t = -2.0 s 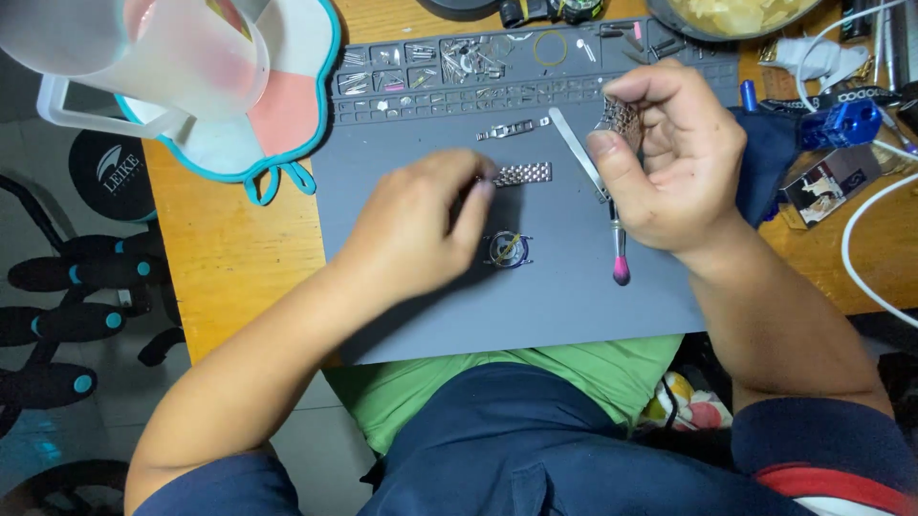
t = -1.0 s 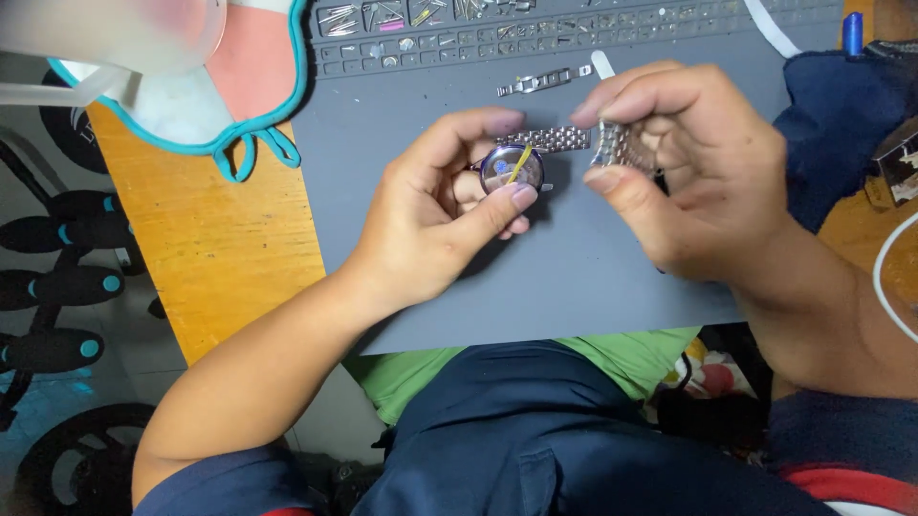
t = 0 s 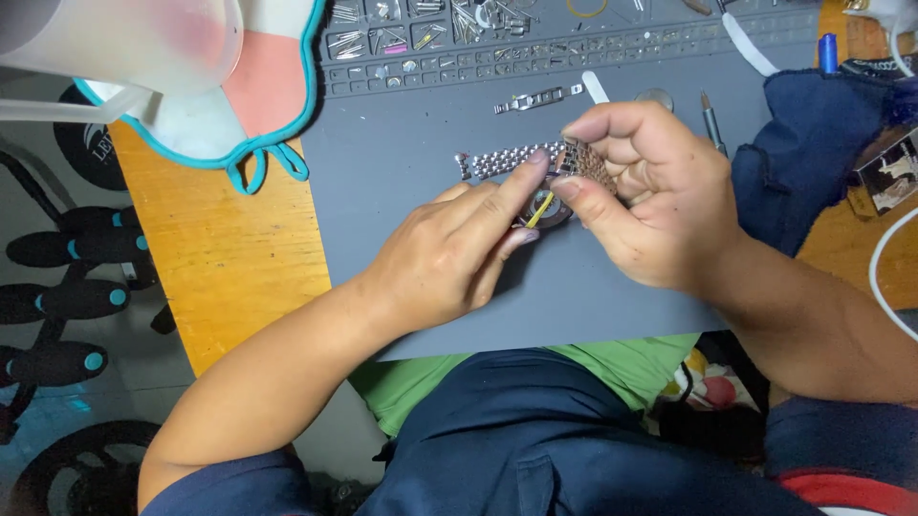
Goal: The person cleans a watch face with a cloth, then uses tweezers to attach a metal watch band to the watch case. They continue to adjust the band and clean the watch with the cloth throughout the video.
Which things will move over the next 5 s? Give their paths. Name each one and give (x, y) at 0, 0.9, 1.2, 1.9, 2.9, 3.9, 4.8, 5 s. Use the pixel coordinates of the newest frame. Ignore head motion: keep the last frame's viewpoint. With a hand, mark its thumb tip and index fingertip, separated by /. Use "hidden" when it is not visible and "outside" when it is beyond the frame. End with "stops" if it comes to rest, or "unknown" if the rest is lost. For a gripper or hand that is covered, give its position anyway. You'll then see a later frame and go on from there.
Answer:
watch case with dark dial and yellow rubber band: (544, 205) (529, 186) (520, 185) (511, 199) (491, 198) (475, 205) stops
metal link watch band half: (588, 166) (618, 188) (603, 191) (577, 208) (549, 207) (528, 215) (532, 228) (534, 229)
left hand: (527, 231)/(532, 165) (518, 232)/(527, 148) (515, 225)/(522, 143) (517, 223)/(526, 168) (512, 219)/(520, 179) (507, 221)/(502, 193) (489, 221)/(502, 203) (489, 220)/(502, 203)
right hand: (557, 185)/(575, 136) (583, 197)/(616, 157) (558, 202)/(597, 158) (554, 217)/(587, 184) (538, 221)/(550, 189) (526, 229)/(536, 200) (522, 239)/(550, 210) (521, 238)/(549, 210)

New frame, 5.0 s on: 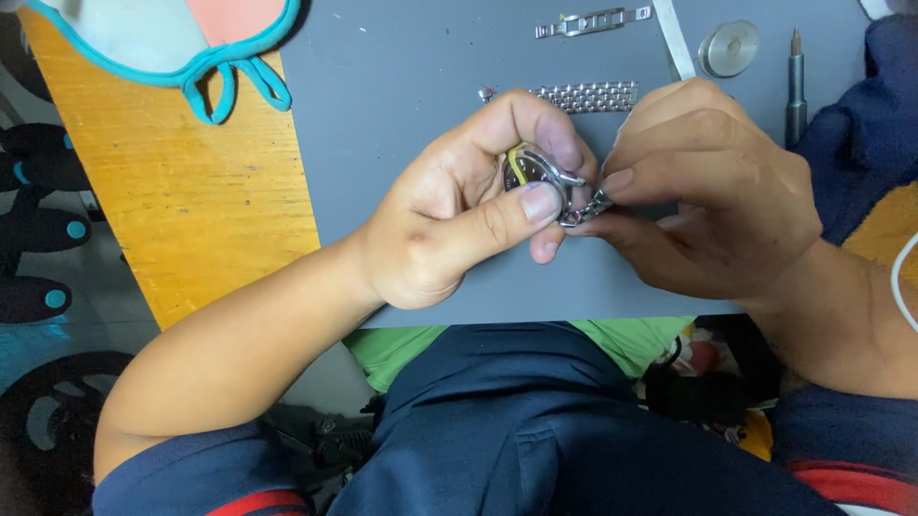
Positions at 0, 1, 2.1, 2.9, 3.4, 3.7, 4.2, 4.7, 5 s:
watch case with dark dial and yellow rubber band: (534, 176) (536, 181) (524, 166) (531, 174) (529, 168) (525, 164) stops
metal link watch band half: (591, 206) (593, 207) (595, 183) (590, 194) (584, 191) (589, 179) (615, 181) stops
left hand: (550, 200)/(566, 175) (554, 200)/(575, 178) (552, 182)/(563, 152) (549, 192)/(569, 171) (553, 186)/(570, 159) (553, 179)/(563, 145) (546, 167)/(567, 136) (544, 157)/(568, 140) (545, 158)/(568, 140)
right hand: (570, 216)/(618, 184) (582, 223)/(615, 188) (581, 201)/(605, 166) (583, 213)/(613, 166) (580, 202)/(598, 166) (579, 193)/(598, 158) (574, 194)/(600, 144) stops

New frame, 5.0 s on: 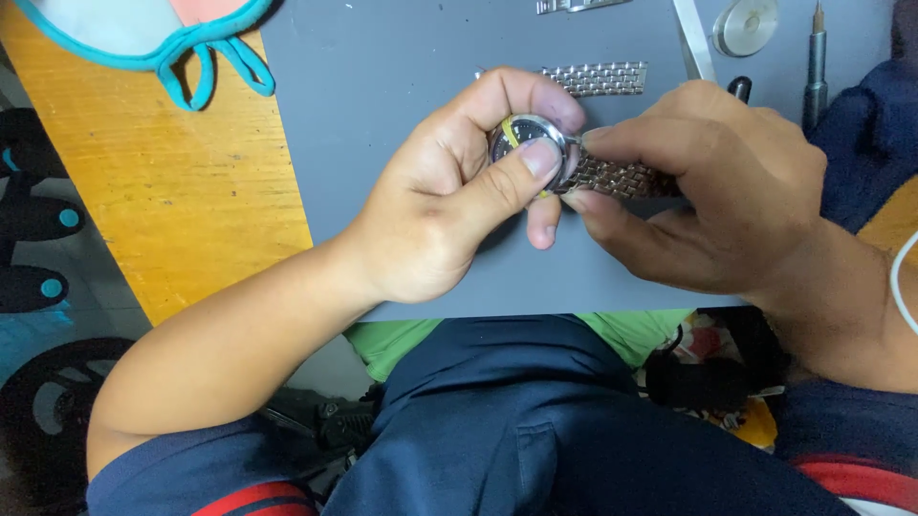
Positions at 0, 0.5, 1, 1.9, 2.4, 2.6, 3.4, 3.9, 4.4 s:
watch case with dark dial and yellow rubber band: (526, 152) (525, 164) (517, 176) (511, 189) (512, 188) (511, 189) (513, 183) (528, 156) (540, 132)
metal link watch band half: (620, 176) (619, 212) (600, 207) (565, 196) (565, 197) (564, 197) (582, 204) (612, 170) (629, 166)
left hand: (549, 151)/(573, 129) (574, 192)/(564, 147) (556, 193)/(553, 161) (559, 206)/(551, 181) (554, 206)/(547, 183) (556, 206)/(548, 180) (565, 202)/(550, 182) (542, 173)/(575, 125) (554, 163)/(563, 57)
right hand: (574, 187)/(606, 136) (580, 205)/(580, 177) (575, 195)/(571, 182) (567, 210)/(583, 198) (566, 203)/(579, 199) (568, 205)/(584, 195) (572, 211)/(592, 191) (586, 201)/(609, 134) (592, 190)/(621, 124)

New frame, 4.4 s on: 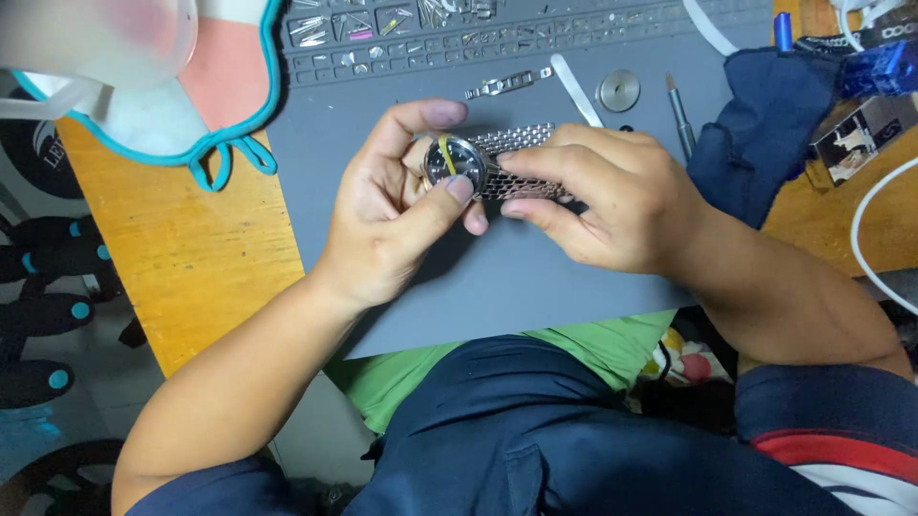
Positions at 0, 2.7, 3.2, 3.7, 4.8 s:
watch case with dark dial and yellow rubber band: (455, 168) (490, 184) stops
metal link watch band half: (525, 186) (520, 212) (520, 212) (520, 210) (511, 214)
left hand: (466, 186)/(462, 121) (498, 200)/(508, 162) stops

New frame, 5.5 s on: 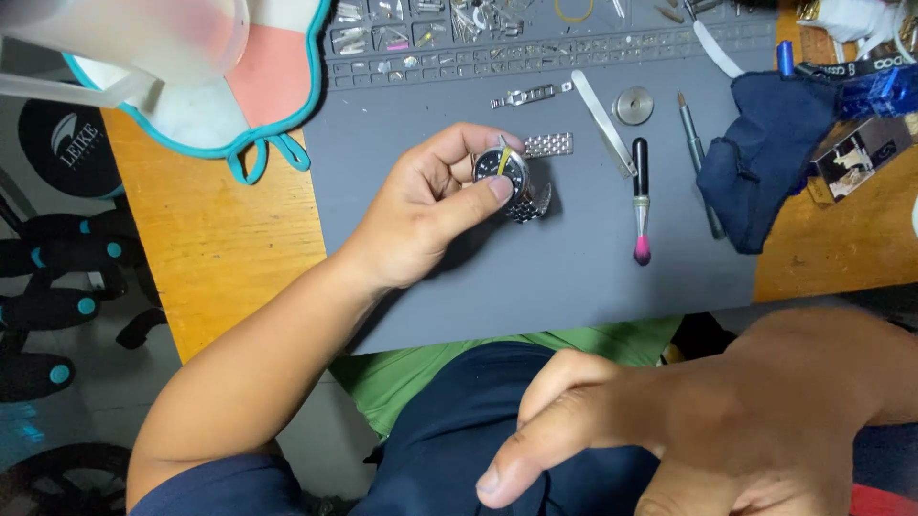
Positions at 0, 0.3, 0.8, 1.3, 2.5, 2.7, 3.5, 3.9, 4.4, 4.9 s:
watch case with dark dial and yellow rubber band: (499, 172) (489, 157) (527, 222) (521, 229) hidden hidden (499, 239) stops
metal link watch band half: (528, 205) (513, 197) (503, 280) (488, 251) hidden hidden (436, 313) stops
metal link watch band half: (544, 145) (544, 145) (544, 145) (544, 145) (546, 197) (548, 213) (501, 146) (569, 196) (510, 163) (623, 126)
dark blue cleaning cloth: (765, 153) (765, 153) (765, 153) (765, 153) (765, 153) (765, 153) (783, 140) (741, 204) (553, 196) (626, 172)
left hand: (506, 185)/(519, 152) (495, 171)/(508, 135) (529, 226)/(541, 206) (534, 265)/(545, 208) (544, 233)/(558, 241) (536, 227)/(544, 223) (510, 174)/(500, 174) (573, 253)/(572, 234) (517, 201)/(513, 184) (551, 230)/(588, 186)
right hand: outside (609, 490)/(536, 462) (540, 411)/(510, 373) (625, 386)/(578, 364) (555, 231)/(554, 169) (571, 265)/(599, 202) (813, 196)/(801, 194) (862, 222)/(861, 201) (537, 205)/(559, 147) (613, 158)/(628, 141)

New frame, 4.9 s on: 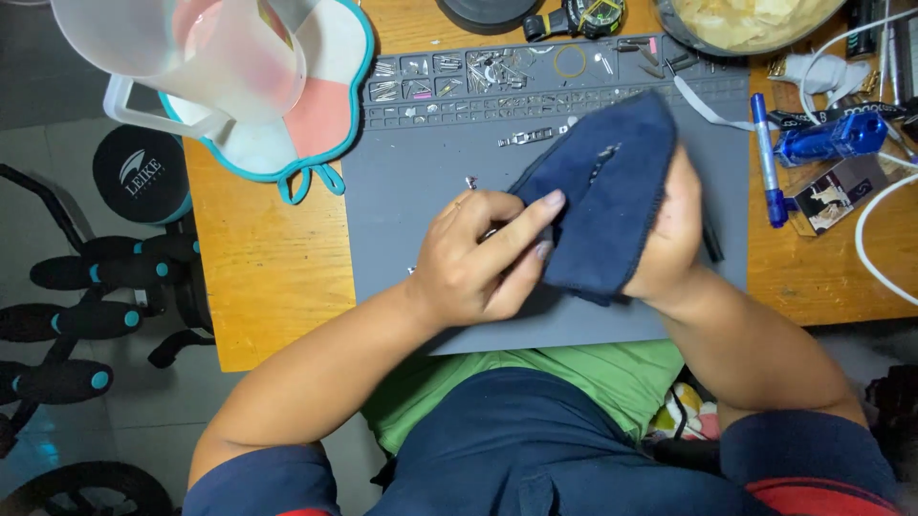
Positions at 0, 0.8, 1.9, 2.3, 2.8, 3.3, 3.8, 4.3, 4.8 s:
dark blue cleaning cloth: (605, 196) (597, 210) (555, 242) (535, 238) (541, 233) (532, 217) (506, 222) stops
left hand: (535, 233)/(560, 196) (525, 216)/(546, 194) (511, 199)/(528, 169) (501, 185)/(511, 180) (520, 204)/(524, 167) (527, 198)/(524, 188) (492, 177)/(483, 188) (499, 184)/(495, 185) (512, 196)/(507, 195)
right hand: (588, 181)/(601, 169) (586, 172)/(584, 215) (542, 192)/(525, 220) (535, 201)/(517, 211) (534, 200)/(530, 203) (546, 179)/(538, 210) (526, 194)/(514, 202) (537, 195)/(546, 231) (530, 197)/(565, 245)

